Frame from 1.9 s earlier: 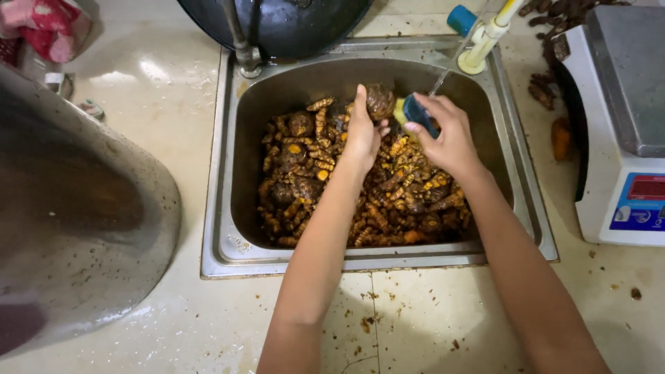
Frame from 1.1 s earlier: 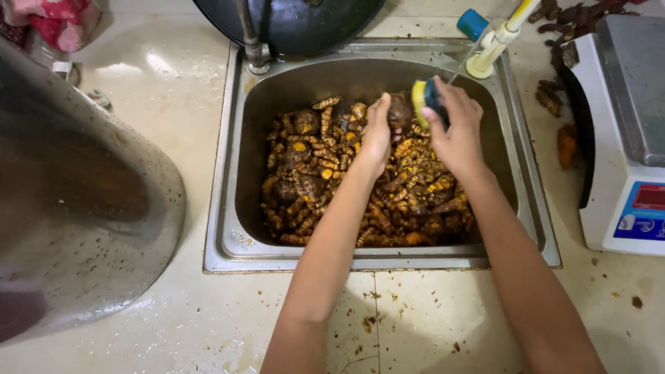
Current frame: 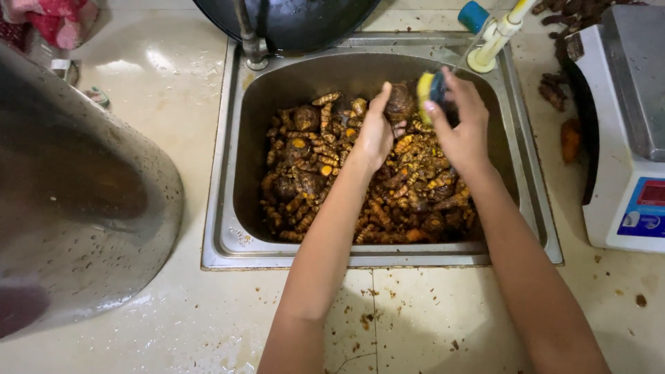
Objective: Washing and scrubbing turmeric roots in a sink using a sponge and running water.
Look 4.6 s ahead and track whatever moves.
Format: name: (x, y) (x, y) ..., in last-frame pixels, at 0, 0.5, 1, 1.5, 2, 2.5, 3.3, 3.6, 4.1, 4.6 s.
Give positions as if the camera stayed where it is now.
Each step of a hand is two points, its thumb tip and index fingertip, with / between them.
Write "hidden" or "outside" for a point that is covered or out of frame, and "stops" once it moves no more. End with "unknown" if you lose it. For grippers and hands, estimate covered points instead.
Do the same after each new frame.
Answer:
blue-handled yellow scrub brush: (432, 96) (426, 96) (426, 91) (433, 95) (413, 112) (450, 95) (460, 91) (460, 90) (447, 94) (428, 107)
large round turmeric root: (400, 102) (401, 106) (403, 110) (414, 116) (396, 115) (422, 107) (433, 104) (432, 104) (411, 104) (402, 109)
left hand: (388, 82)/(398, 91) (393, 87)/(400, 99) (394, 89)/(402, 98) (409, 94)/(408, 106) (385, 93)/(386, 108) (421, 107)/(411, 103) (425, 113)/(419, 90) (424, 112)/(418, 89) (429, 121)/(400, 86) (419, 134)/(393, 93)
right hand: (426, 104)/(441, 72) (428, 104)/(434, 71) (434, 104)/(436, 70) (433, 105)/(442, 76) (409, 121)/(415, 93) (445, 102)/(459, 80) (456, 93)/(473, 76) (456, 92)/(474, 75) (442, 101)/(451, 72) (418, 114)/(432, 80)

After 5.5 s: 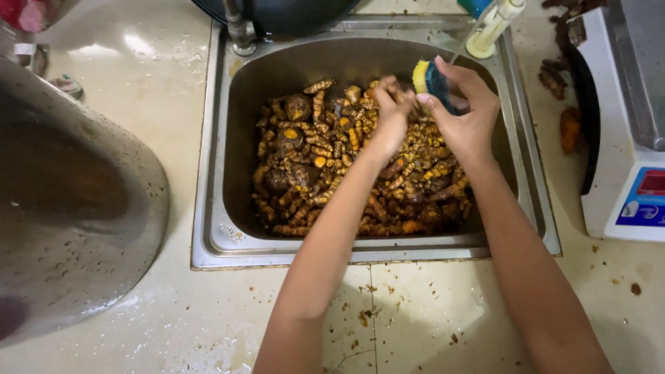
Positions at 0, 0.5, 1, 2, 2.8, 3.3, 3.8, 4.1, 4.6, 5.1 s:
blue-handled yellow scrub brush: (432, 83) (431, 90) (442, 79) (456, 82) (434, 89) (433, 81) (428, 93) (407, 109) (401, 93) (407, 103)
large round turmeric root: (403, 99) (391, 81) (407, 98) (414, 93) (392, 80) (405, 104) (397, 102) (376, 93) (377, 86) (387, 104)
left hand: (412, 93)/(395, 79) (386, 70)/(368, 59) (405, 86)/(393, 83) (390, 81)/(402, 81) (368, 71)/(382, 70) (403, 81)/(403, 81) (401, 78)/(384, 94) (365, 68)/(364, 95) (379, 74)/(382, 77) (391, 88)/(404, 98)
right hand: (420, 95)/(436, 64) (425, 91)/(440, 62) (432, 76)/(451, 47) (444, 81)/(466, 53) (434, 80)/(449, 59) (417, 86)/(433, 57) (411, 100)/(427, 74) (391, 121)/(401, 95) (389, 106)/(394, 80) (392, 109)/(397, 84)

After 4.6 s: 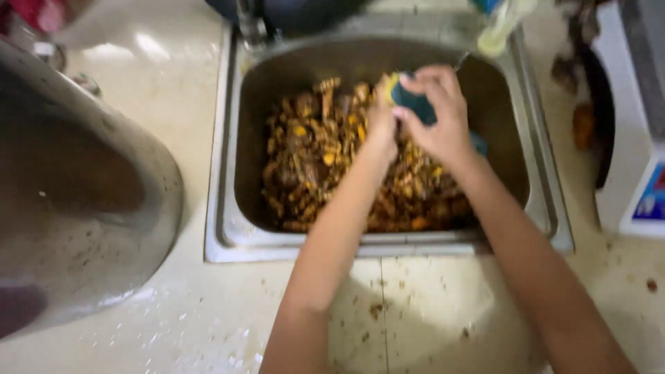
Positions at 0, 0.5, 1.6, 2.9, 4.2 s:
blue-handled yellow scrub brush: (409, 100) (416, 110) (424, 103) (440, 96) (440, 93)
large round turmeric root: (384, 93) (394, 111) (393, 104) (400, 98) (402, 101)
left hand: (387, 82)/(389, 85) (399, 96)/(411, 106) (386, 84)/(403, 96) (384, 79)/(393, 81) (381, 80)/(391, 87)
right hand: (397, 113)/(402, 87) (400, 116)/(405, 92) (408, 112)/(412, 92) (423, 100)/(432, 74) (423, 93)/(437, 71)

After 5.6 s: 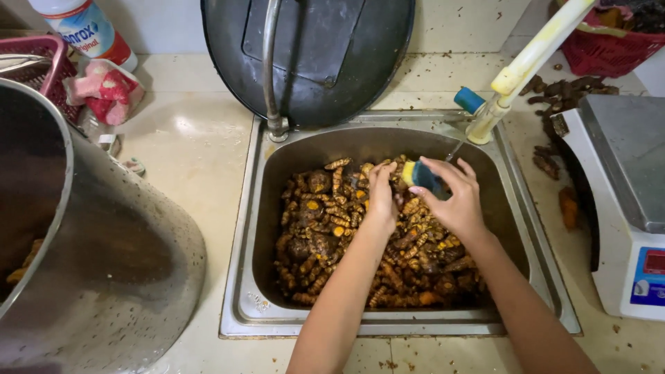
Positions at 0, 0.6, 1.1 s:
blue-handled yellow scrub brush: (422, 178) (422, 179) (440, 169)
left hand: (396, 161)/(391, 164) (396, 160)/(389, 155) (397, 159)/(398, 153)
right hand: (411, 191)/(421, 160) (412, 191)/(425, 163) (429, 180)/(447, 157)

